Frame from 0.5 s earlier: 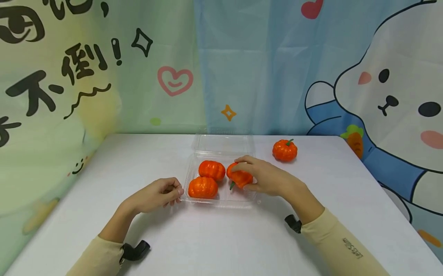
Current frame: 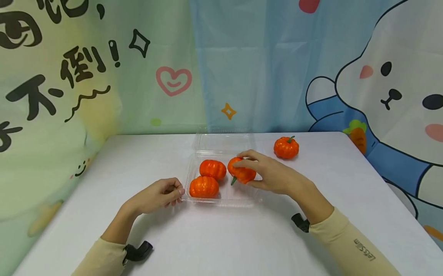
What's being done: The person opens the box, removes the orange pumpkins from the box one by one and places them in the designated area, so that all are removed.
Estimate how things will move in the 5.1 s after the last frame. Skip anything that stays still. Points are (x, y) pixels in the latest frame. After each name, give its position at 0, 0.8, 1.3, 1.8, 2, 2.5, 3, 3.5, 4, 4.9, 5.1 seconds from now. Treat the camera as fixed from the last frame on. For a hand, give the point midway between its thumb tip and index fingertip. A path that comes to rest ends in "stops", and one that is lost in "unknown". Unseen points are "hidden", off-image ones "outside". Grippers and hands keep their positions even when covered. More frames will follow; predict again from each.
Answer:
small orange pumpkin: (242, 170) (247, 167) (255, 163) (274, 158) (280, 158) (289, 160) (295, 162) (293, 164) (292, 164) stops
right hand: (246, 176) (252, 172) (263, 167) (283, 161) (289, 159) (298, 159) (303, 160) stops

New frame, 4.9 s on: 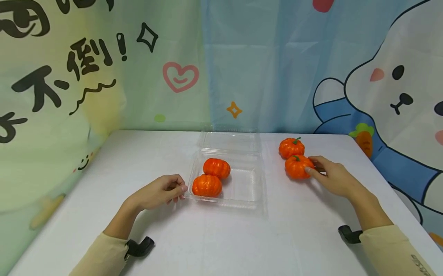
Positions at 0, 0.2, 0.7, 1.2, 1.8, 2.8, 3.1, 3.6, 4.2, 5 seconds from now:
right hand: (308, 164) (308, 165) (307, 158) (287, 153) (268, 152) (241, 157) (235, 161) (228, 167) stops

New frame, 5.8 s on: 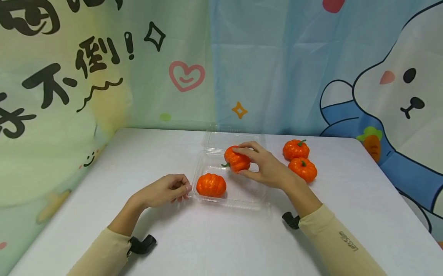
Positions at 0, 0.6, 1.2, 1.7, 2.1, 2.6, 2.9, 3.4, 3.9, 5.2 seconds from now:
small orange pumpkin: (237, 158) (245, 156) (262, 156) (273, 159) (281, 160) (293, 164) (300, 167) (306, 172) (310, 178) (311, 191)
right hand: (241, 161) (249, 158) (267, 161) (278, 161) (285, 162) (297, 167) (303, 168) (310, 173) (314, 178) (316, 189)

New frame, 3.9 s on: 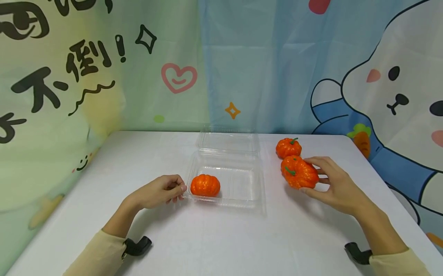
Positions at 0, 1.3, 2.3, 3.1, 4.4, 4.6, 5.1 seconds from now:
small orange pumpkin: (301, 175) (303, 188) (301, 192) stops
right hand: (305, 174) (308, 185) (309, 187) (311, 180) (288, 168) (282, 167) (266, 165)

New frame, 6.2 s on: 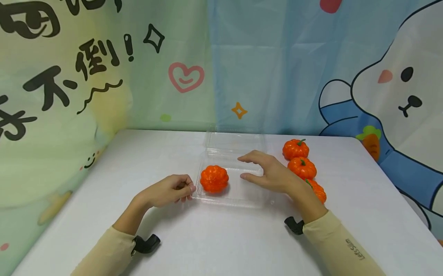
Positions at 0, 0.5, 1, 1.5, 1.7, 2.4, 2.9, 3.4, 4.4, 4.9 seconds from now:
small orange pumpkin: (215, 179) (215, 179) (215, 179) (214, 183) (214, 185) (212, 188) (210, 188) (219, 176) (252, 172) (261, 175)
right hand: (245, 168) (236, 169) (229, 173) (228, 176) (227, 177) (218, 177) (216, 178) (225, 170) (257, 171) (264, 174)

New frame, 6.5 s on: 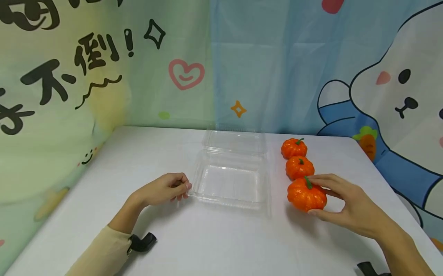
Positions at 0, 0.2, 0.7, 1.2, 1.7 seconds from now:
small orange pumpkin: (307, 195) (311, 200) (316, 208) (318, 215) (318, 221)
right hand: (310, 196) (314, 200) (320, 209) (323, 215) (323, 219)

